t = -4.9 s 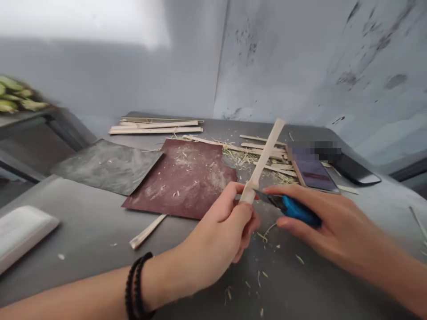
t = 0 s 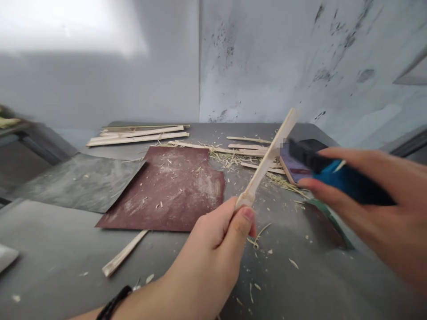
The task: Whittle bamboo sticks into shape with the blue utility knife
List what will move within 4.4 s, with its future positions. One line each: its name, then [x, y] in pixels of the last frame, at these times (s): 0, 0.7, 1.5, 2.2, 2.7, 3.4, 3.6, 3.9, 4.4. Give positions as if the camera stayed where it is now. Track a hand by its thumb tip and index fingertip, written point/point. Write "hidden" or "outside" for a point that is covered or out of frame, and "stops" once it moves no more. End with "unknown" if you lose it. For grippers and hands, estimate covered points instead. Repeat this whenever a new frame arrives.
blue utility knife: [340, 177] [295, 200] [318, 184] [283, 215] [279, 217] [278, 220] stops
left hand: [250, 203]/[248, 237] [248, 203]/[247, 234] [249, 205]/[251, 235] [259, 210]/[244, 239] [254, 202]/[248, 233] [248, 206]/[241, 238] [252, 207]/[245, 239] [248, 203]/[244, 237] [251, 206]/[243, 243]
right hand: [310, 176]/[316, 157] [289, 211]/[274, 191] [295, 188]/[291, 175] [271, 225]/[266, 200] [266, 224]/[268, 209] [264, 226]/[266, 219] [265, 231]/[265, 218] [265, 232]/[269, 225] [262, 235]/[262, 220]

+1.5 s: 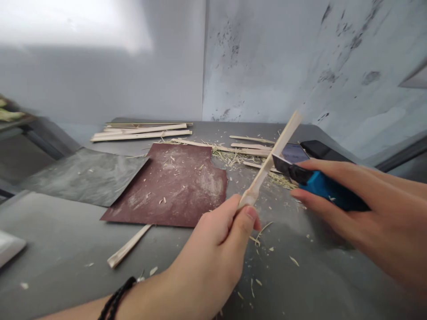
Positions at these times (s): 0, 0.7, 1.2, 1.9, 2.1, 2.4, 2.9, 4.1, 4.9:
blue utility knife: [320, 184] [285, 213] [281, 215] [280, 218] [280, 219] [281, 217] [280, 220] stops
left hand: [252, 203]/[253, 232] [262, 207]/[247, 236] [257, 200]/[250, 230] [251, 204]/[243, 235] [255, 205]/[247, 236] [251, 200]/[246, 234] [254, 204]/[245, 239] [255, 205]/[252, 238] [257, 203]/[247, 240]
right hand: [298, 188]/[294, 175] [273, 223]/[268, 198] [268, 221]/[270, 208] [267, 223]/[267, 218] [268, 228]/[267, 216] [268, 228]/[270, 223] [265, 231]/[264, 218] [268, 231]/[265, 213] [271, 237]/[275, 224]

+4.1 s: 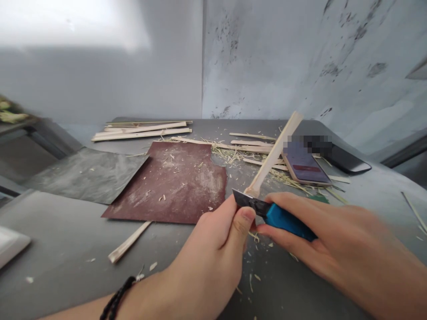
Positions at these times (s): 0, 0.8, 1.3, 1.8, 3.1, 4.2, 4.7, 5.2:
bamboo strip with a node: [259, 179] [262, 178] [259, 177] [257, 176] [256, 176] [263, 178] [261, 180] [274, 191]
blue utility knife: [278, 218] [279, 219] [276, 216] [275, 212] [278, 202] [290, 207] [292, 191] [301, 202]
left hand: [253, 201]/[250, 234] [254, 199]/[245, 236] [252, 199]/[245, 231] [271, 209]/[252, 228] [260, 207]/[248, 230] [253, 207]/[250, 234] [257, 205]/[256, 226] [266, 216]/[263, 243]
right hand: [265, 227]/[263, 209] [268, 232]/[273, 220] [269, 226]/[274, 208] [264, 219]/[260, 198] [258, 202]/[265, 173] [268, 212]/[305, 221] [285, 195]/[278, 197] [281, 202]/[306, 230]

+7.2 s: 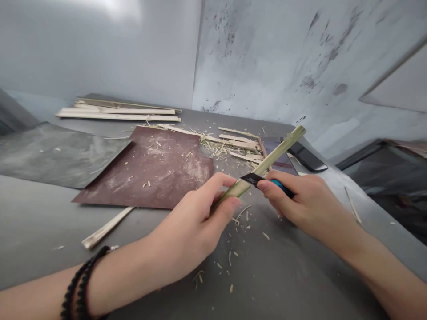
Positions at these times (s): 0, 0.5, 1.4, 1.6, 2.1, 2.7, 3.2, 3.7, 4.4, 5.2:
bamboo strip with a node: [254, 176] [255, 187] [254, 177] [233, 163] [240, 165] [243, 169] [242, 166] [236, 165] [240, 166] [235, 165]
blue utility knife: [276, 185] [275, 190] [276, 185] [293, 165] [263, 199] [264, 197] [265, 193] [270, 188] [261, 194] [301, 176]
left hand: [239, 197]/[241, 204] [245, 201]/[244, 213] [239, 194]/[234, 206] [226, 178]/[222, 187] [234, 176]/[221, 199] [235, 179]/[226, 199] [233, 177]/[224, 202] [229, 178]/[225, 198] [229, 179]/[225, 198] [225, 179]/[223, 198]
right hand: [256, 181]/[277, 205] [256, 190]/[286, 204] [260, 187]/[275, 193] [278, 157]/[285, 179] [246, 205]/[247, 198] [248, 200]/[251, 199] [247, 193]/[256, 194] [256, 187]/[257, 187] [246, 193]/[254, 194] [283, 170]/[279, 167]

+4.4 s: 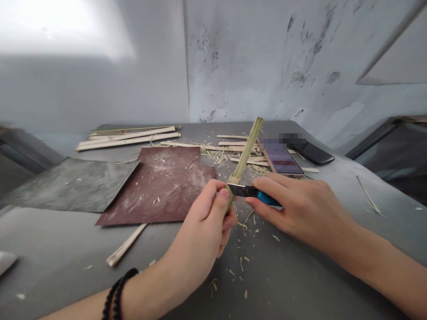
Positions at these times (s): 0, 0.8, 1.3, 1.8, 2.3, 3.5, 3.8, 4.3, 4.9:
blue utility knife: [264, 196] [297, 175] [268, 196] [267, 194] [274, 187] [301, 164] [273, 187] [269, 192] [276, 179]
left hand: [231, 186]/[228, 205] [227, 186]/[226, 205] [239, 188]/[232, 205] [232, 187]/[230, 203] [228, 184]/[226, 204] [234, 182]/[224, 203] [239, 184]/[227, 203] [241, 184]/[228, 203] [243, 187]/[234, 206]
right hand: [249, 198]/[258, 197] [278, 172]/[277, 168] [252, 198]/[257, 195] [251, 195]/[257, 194] [257, 187]/[262, 185] [279, 162]/[282, 162] [255, 188]/[260, 186] [254, 192]/[260, 189] [262, 177]/[266, 175]

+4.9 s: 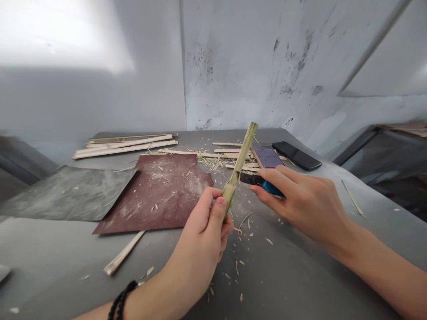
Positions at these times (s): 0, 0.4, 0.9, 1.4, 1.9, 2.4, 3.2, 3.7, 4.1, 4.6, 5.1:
bamboo strip with a node: [234, 179] [236, 180] [229, 175] [194, 167] [203, 172] [203, 155] [203, 152] [197, 151] [199, 153] [195, 157] [193, 162]
blue utility knife: [268, 185] [297, 164] [278, 175] [269, 173] [261, 186] [245, 179] [248, 180] [238, 191] [233, 196] [253, 178] [233, 167]
left hand: [237, 193]/[230, 211] [234, 195]/[228, 216] [229, 188]/[229, 207] [208, 160]/[210, 162] [230, 151]/[218, 170] [217, 132]/[179, 173] [207, 139]/[191, 163] [211, 145]/[190, 161] [208, 143]/[197, 161] [206, 139]/[195, 155] [203, 139]/[195, 155]
right hand: [255, 183]/[259, 181] [278, 161]/[283, 161] [256, 178]/[259, 169] [251, 175]/[236, 164] [239, 195]/[251, 210] [215, 189]/[255, 190] [223, 184]/[262, 193] [215, 203]/[251, 199] [216, 196]/[253, 199] [238, 178]/[234, 177] [222, 179]/[219, 163]

